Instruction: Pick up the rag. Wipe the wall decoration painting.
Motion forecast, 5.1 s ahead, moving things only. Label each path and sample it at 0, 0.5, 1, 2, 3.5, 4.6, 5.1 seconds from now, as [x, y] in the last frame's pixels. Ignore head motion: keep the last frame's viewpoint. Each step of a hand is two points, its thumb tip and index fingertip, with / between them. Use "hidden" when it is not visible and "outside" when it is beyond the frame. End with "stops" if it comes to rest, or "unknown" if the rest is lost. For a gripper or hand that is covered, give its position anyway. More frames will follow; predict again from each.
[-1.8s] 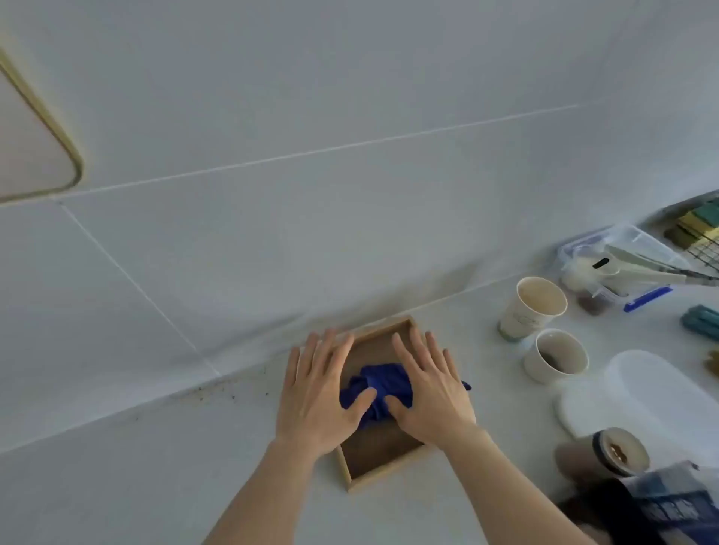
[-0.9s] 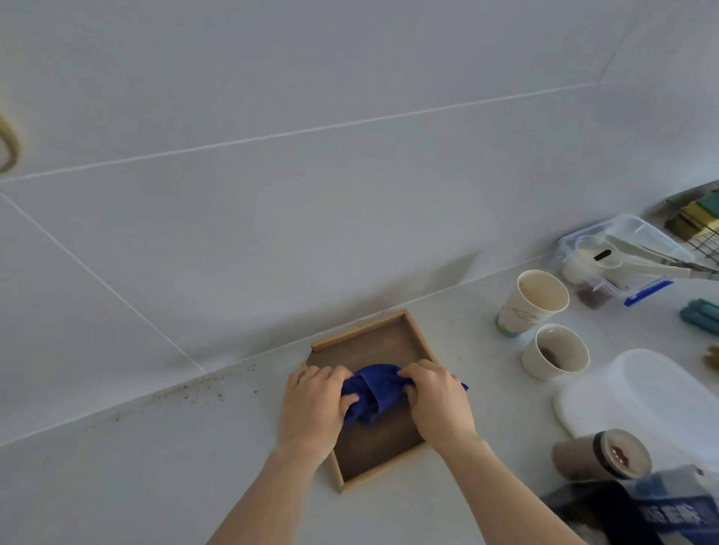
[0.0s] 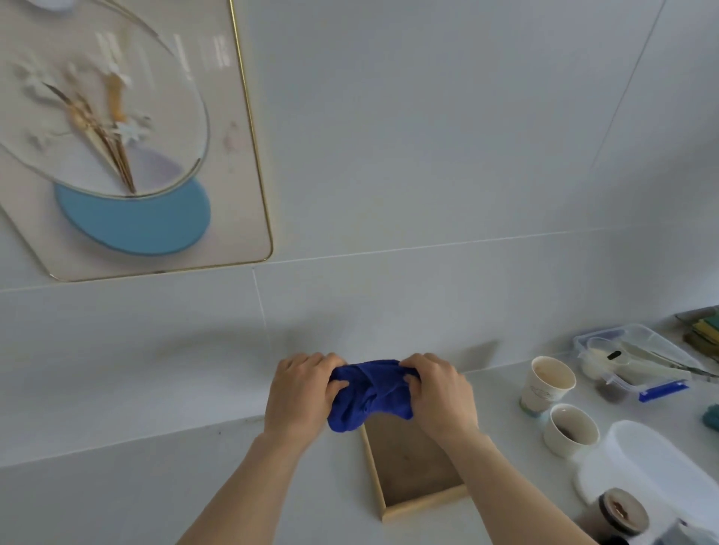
blue cloth rag: [372, 391] [300, 385] [174, 378] outside [234, 132] [229, 105] outside
left hand: [336, 379]/[342, 375] [258, 361]/[267, 355] [125, 348]/[139, 338] [17, 147]/[14, 117] [153, 122]/[117, 58] [153, 122]/[116, 57] [151, 121]/[122, 58]
right hand: [418, 372]/[403, 363] [358, 350]/[344, 341] [255, 334]/[242, 328] [122, 174]/[45, 199] [247, 161]/[212, 99] [254, 123]/[244, 71] outside

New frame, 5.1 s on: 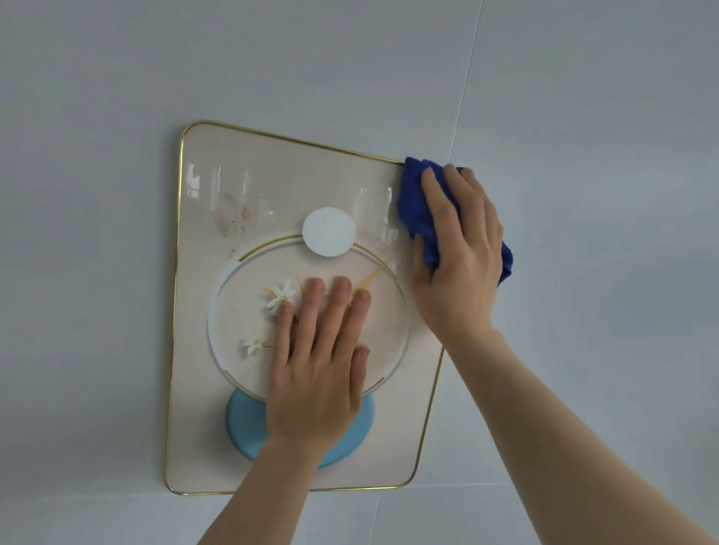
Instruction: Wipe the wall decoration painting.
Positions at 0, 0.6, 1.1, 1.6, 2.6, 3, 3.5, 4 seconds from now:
blue cloth rag: [433, 214] [425, 319] [413, 401] [412, 542] [266, 194] [261, 246] [271, 296] [303, 335]
left hand: [356, 341]/[354, 289] [358, 341]/[352, 288] [355, 342]/[351, 289] [357, 353]/[354, 293] [250, 322]/[179, 242] [249, 318]/[182, 243] [252, 331]/[180, 245] [248, 332]/[179, 245]
right hand: [432, 234]/[434, 182] [428, 331]/[409, 297] [421, 412]/[399, 379] [413, 508]/[396, 519] [267, 211]/[244, 145] [253, 243]/[228, 204] [256, 293]/[233, 268] [306, 339]/[271, 307]

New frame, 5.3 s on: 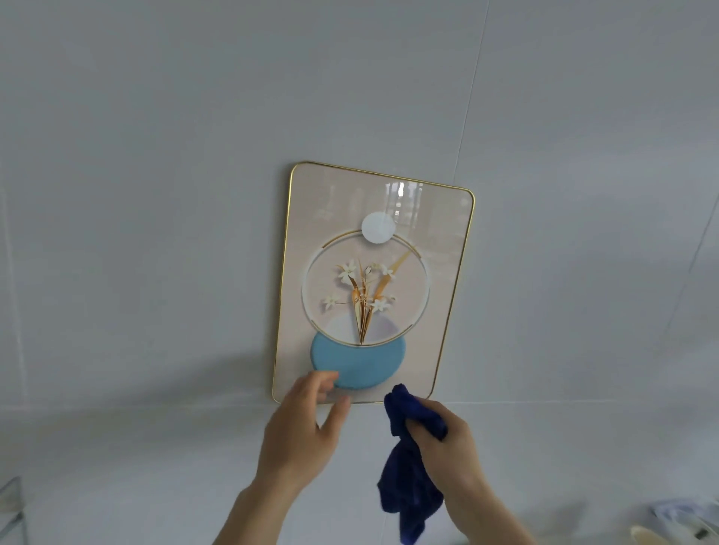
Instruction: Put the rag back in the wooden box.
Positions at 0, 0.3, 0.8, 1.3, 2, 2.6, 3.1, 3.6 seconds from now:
blue cloth rag: [409, 463] [388, 476] [399, 495] [409, 496] outside outside outside outside
left hand: [348, 396]/[340, 374] [377, 438]/[370, 421] [379, 427]/[376, 420] [336, 446]/[337, 442] [488, 511]/[493, 511] outside outside outside
right hand: [407, 408]/[400, 424] [391, 430]/[381, 421] [407, 491]/[402, 465] [446, 465]/[444, 459] outside outside outside outside

